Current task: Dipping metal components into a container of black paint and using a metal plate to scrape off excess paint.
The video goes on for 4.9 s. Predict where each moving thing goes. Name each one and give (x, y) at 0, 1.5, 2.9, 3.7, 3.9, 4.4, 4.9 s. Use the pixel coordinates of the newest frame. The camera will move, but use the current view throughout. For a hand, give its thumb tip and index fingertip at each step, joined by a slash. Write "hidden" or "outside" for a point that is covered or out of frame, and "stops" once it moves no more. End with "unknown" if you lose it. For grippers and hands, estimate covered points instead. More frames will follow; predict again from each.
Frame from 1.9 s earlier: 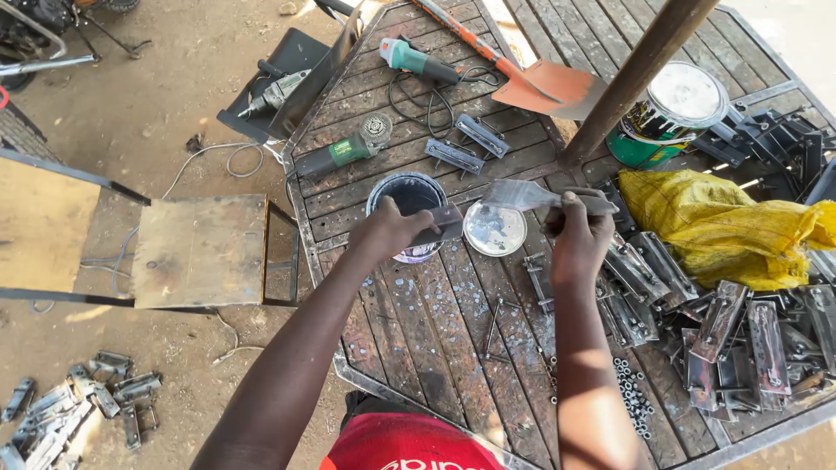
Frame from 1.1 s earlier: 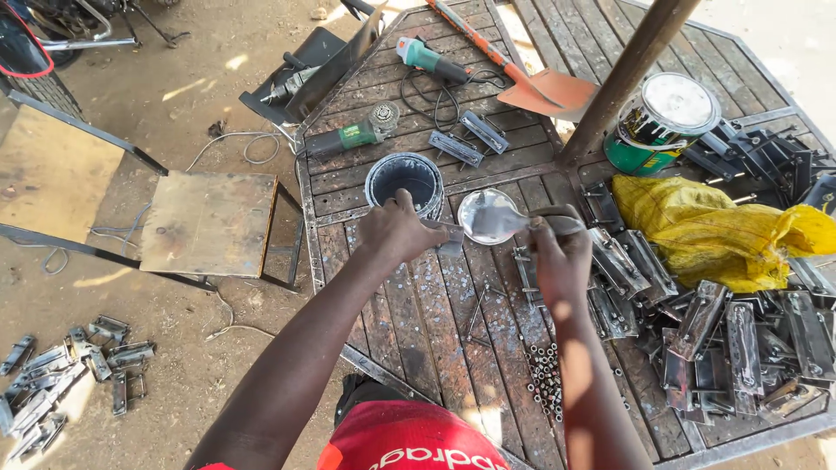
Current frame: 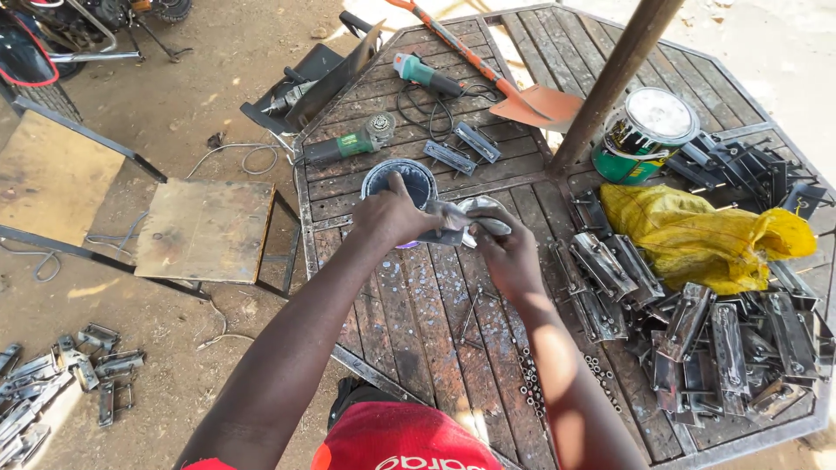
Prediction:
paint-covered flat paintbrush: (468, 221) (517, 230) (518, 287) hidden hidden hidden (521, 312)
rectangular metal bracket: (441, 232) (435, 230) (395, 293) (413, 331) (419, 333) (426, 337) (437, 291)
thin metal strip with two bolts: (469, 317) (469, 317) (469, 317) (472, 315) (475, 308) (484, 312) (495, 259)
left hand: (442, 212)/(393, 178) (440, 221)/(385, 183) (389, 289)/(395, 320) (410, 347)/(415, 347) (417, 356)/(422, 356) (416, 360)/(404, 340) (416, 326)/(415, 282)
right hand: (474, 230)/(466, 216) (542, 223)/(537, 228) (516, 252)/(514, 264) (468, 333)/(477, 337) (460, 326)/(474, 332) (475, 334)/(481, 336) (498, 286)/(492, 278)

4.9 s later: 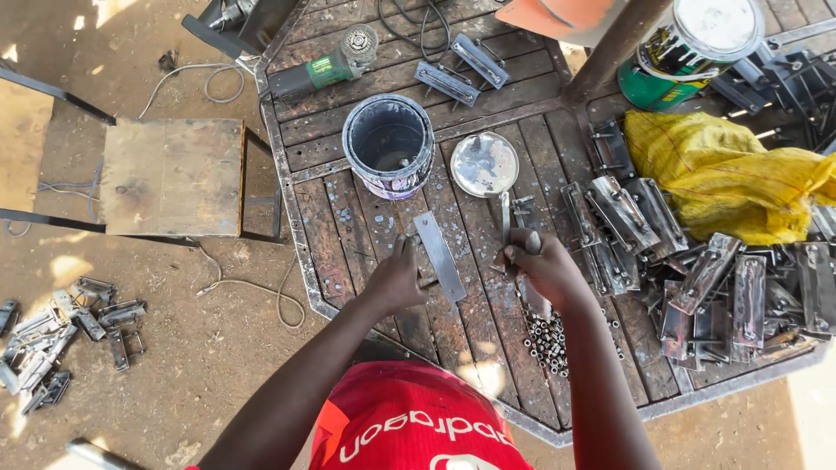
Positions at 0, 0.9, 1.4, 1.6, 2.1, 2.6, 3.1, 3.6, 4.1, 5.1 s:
paint-covered flat paintbrush: (533, 281) (508, 307) (505, 311) (504, 313) (490, 272) (488, 280) (473, 288) (482, 288) (514, 278) hidden
rectangular metal bracket: (439, 256) (451, 255) (447, 258) (447, 260) (451, 266) (455, 275) (445, 287) (455, 288) (489, 284) (415, 102)
thin metal strip with two bolts: (506, 225) (474, 255) (472, 255) (464, 261) (457, 266) (454, 275) (443, 289) (455, 289) (489, 282) (417, 96)
left hand: (417, 296)/(414, 246) (425, 291)/(423, 240) (422, 296)/(420, 241) (421, 299)/(421, 245) (421, 308)/(425, 256) (422, 314)/(430, 266) (417, 323)/(421, 273) (431, 324)/(428, 269) (417, 290)/(425, 263) (418, 269)/(389, 243)
right hand: (508, 252)/(500, 242) (478, 279)/(469, 266) (473, 278)/(463, 268) (470, 283)/(459, 273) (468, 281)/(473, 261) (445, 289)/(456, 263) (439, 302)/(450, 278) (452, 306)/(462, 285) (484, 294)/(498, 280) (428, 113)/(442, 112)

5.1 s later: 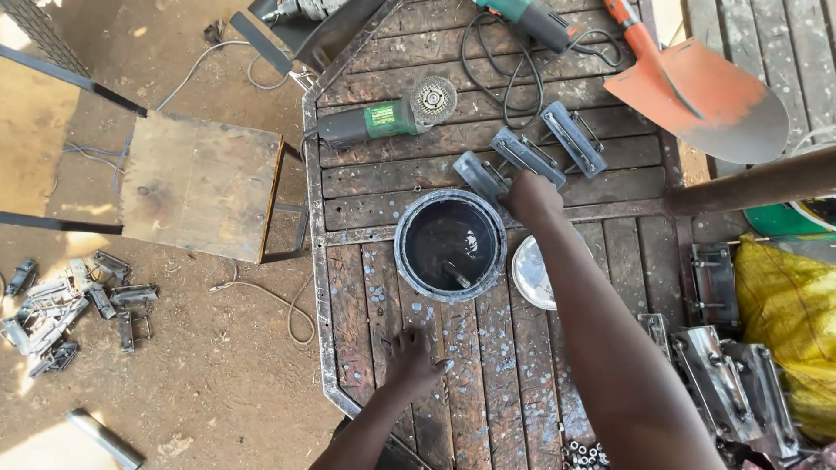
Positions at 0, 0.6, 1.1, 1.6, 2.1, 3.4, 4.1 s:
paint-covered flat paintbrush: hidden hidden hidden hidden hidden (471, 450) outside
rectangular metal bracket: hidden (595, 365) (550, 367) (497, 367) (460, 411) (411, 363) (451, 454)
thin metal strip with two bolts: hidden (586, 357) (546, 352) (493, 342) (460, 364) (440, 376) (444, 352)
left hand: (447, 366)/(420, 325) (436, 359)/(431, 357) (450, 397)/(445, 395) (472, 386)/(479, 357) (452, 382)/(461, 365) (391, 352)/(391, 339) (445, 455)/(443, 445)
right hand: (497, 201)/(513, 200) (604, 377)/(620, 376) (551, 374)/(554, 385) (495, 399)/(509, 377) (451, 431)/(455, 417) (452, 459)/(443, 444) (500, 406)/(495, 405)

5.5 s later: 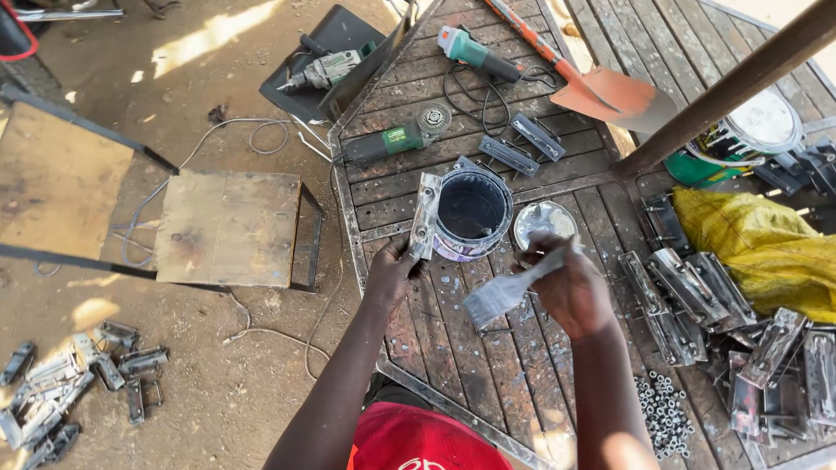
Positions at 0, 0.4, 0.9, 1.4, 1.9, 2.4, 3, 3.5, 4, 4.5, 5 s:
paint-covered flat paintbrush: (516, 285) (489, 230) (473, 199) (481, 196) (499, 201) (499, 204) (490, 228) (524, 218) (518, 221) (514, 256) (544, 266)
rectangular metal bracket: (425, 217) (424, 170) (405, 173) (400, 181) (411, 188) (405, 195) (413, 203) (417, 218) (430, 244) (468, 282) (489, 291)
left hand: (419, 246)/(421, 243) (408, 195)/(411, 201) (391, 197)/(395, 197) (386, 205)/(390, 209) (395, 210)/(399, 215) (384, 217)/(388, 221) (388, 220)/(394, 226) (389, 228)/(396, 236) (399, 255)/(407, 260) (454, 281)/(461, 292) (465, 284)/(476, 294)
right hand: (573, 238)/(537, 235) (541, 220)/(515, 222) (471, 205)/(469, 196) (482, 200)/(482, 191) (514, 198)/(513, 197) (516, 201)/(514, 203) (498, 231)/(498, 226) (557, 224)/(549, 231) (564, 207)/(545, 223) (551, 230)/(546, 243) (586, 243)/(574, 253)

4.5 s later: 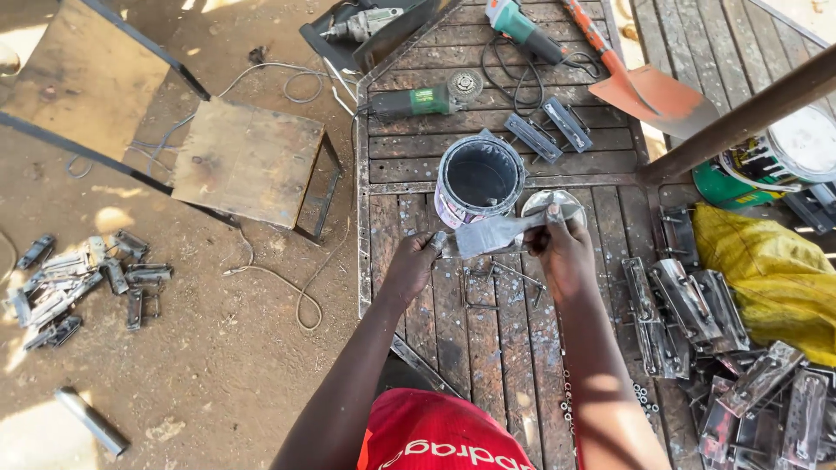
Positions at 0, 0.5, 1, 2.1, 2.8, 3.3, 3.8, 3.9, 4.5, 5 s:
paint-covered flat paintbrush: (509, 228) (536, 242) (606, 248) (513, 186) (482, 179) (481, 168) (495, 169) (494, 162) (472, 177) (509, 212)
rectangular metal bracket: (457, 243) (477, 258) (487, 255) (430, 205) (422, 147) (440, 138) (434, 144) (434, 144) (439, 143) (444, 155)
left hand: (443, 239)/(448, 251) (454, 246)/(463, 258) (440, 252)/(448, 256) (401, 230)/(407, 226) (393, 165)/(399, 165) (409, 152)/(415, 156) (402, 157)/(408, 160) (402, 158)/(409, 161) (403, 158)/(409, 162) (409, 168)/(414, 174)
right hand: (552, 208)/(545, 221) (583, 225)/(570, 234) (647, 240)/(631, 245) (530, 190)/(525, 178) (479, 181)/(480, 176) (478, 168)/(482, 164) (503, 172)/(506, 163) (498, 171)/(500, 161) (480, 189)/(480, 174) (529, 220)/(532, 223)

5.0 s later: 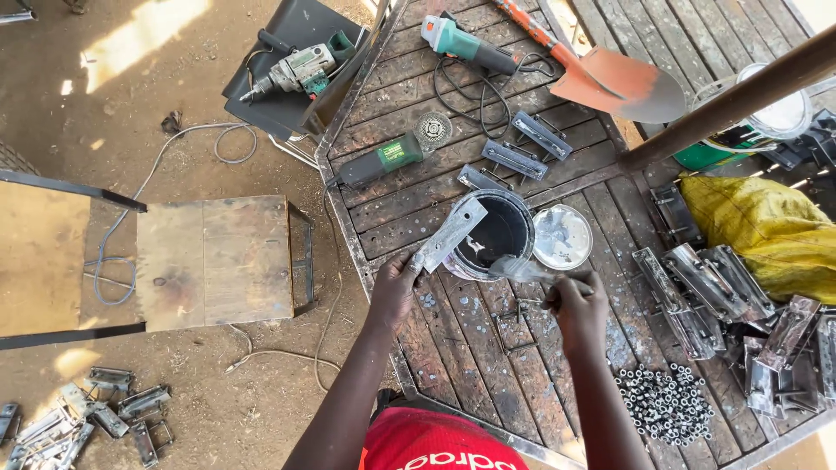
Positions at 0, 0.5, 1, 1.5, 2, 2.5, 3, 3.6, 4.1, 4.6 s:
paint-covered flat paintbrush: (536, 273) (538, 229) (544, 223) (531, 233) (529, 257) (570, 243) (546, 261) (591, 341) (624, 267) (616, 305)
rectangular metal bracket: (451, 234) (447, 244) (438, 256) (482, 291) (488, 300) (498, 295) (511, 289) (504, 285) (520, 309) (515, 290)
left hand: (419, 259)/(426, 262) (416, 264)/(422, 270) (404, 278)/(414, 279) (450, 299)/(459, 304) (461, 311)/(470, 312) (465, 326)/(472, 327) (473, 321)/(473, 333) (472, 320)/(474, 331) (481, 338)/(483, 347) (493, 322)/(491, 322)
right hand: (560, 279)/(563, 278) (577, 238)/(572, 245) (600, 219)/(580, 230) (567, 206)/(558, 214) (560, 223)/(548, 235) (605, 220)/(593, 229) (589, 242)/(576, 239) (627, 343)/(609, 343) (685, 258)/(669, 263) (678, 285)/(664, 291)

